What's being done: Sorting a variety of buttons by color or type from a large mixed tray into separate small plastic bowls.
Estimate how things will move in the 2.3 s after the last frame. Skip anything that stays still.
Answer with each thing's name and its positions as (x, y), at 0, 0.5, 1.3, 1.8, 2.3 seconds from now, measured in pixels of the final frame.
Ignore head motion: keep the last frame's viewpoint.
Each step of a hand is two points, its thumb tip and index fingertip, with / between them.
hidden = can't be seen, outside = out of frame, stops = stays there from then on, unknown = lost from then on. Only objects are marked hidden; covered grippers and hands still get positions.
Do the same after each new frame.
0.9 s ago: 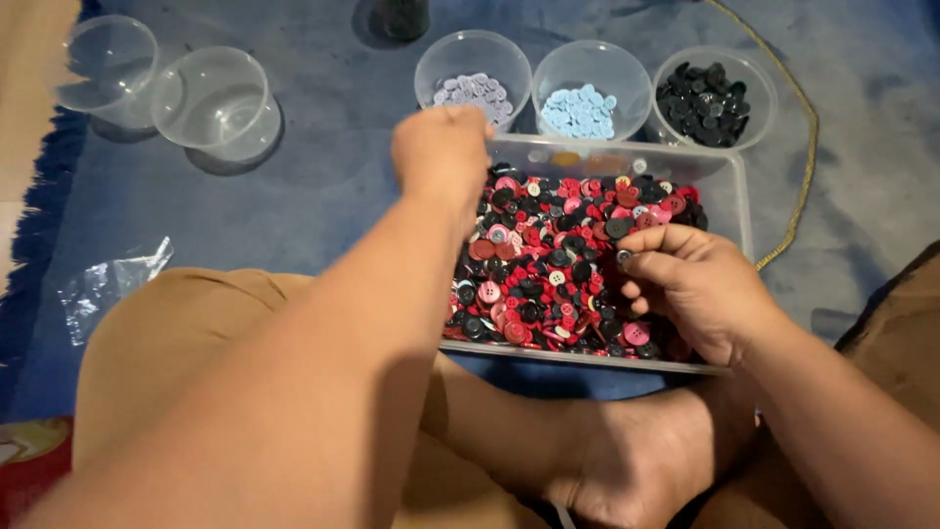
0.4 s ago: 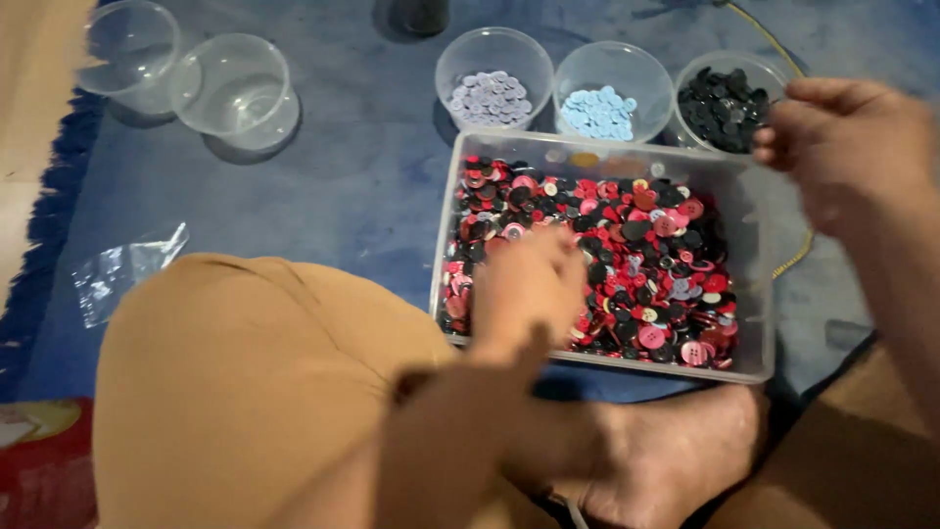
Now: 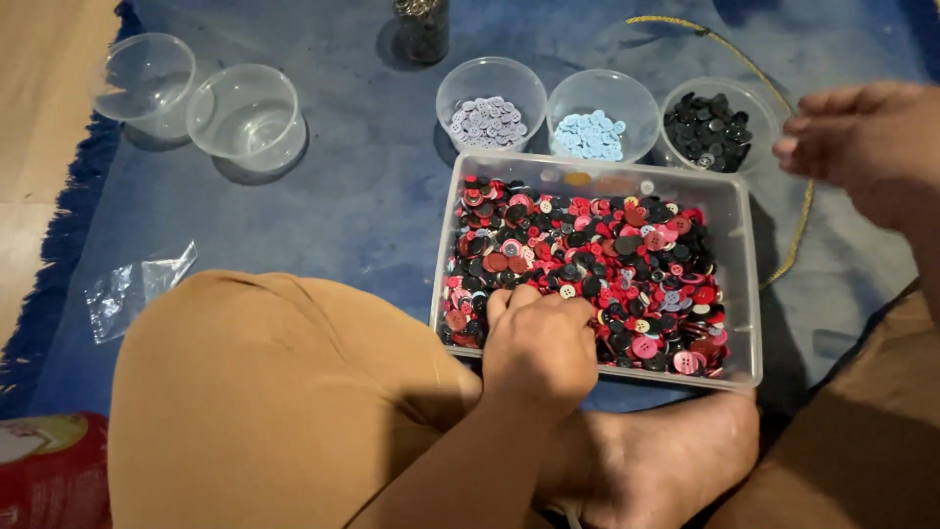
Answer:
left hand: (585, 328)/(592, 313) (586, 334)/(586, 325) (600, 324)/(605, 322) (591, 329)/(596, 331) (604, 316)/(611, 324)
right hand: (806, 123)/(811, 108) (721, 274)/(707, 264) (686, 288)/(674, 279) (766, 136)/(773, 99) (688, 276)/(668, 264)

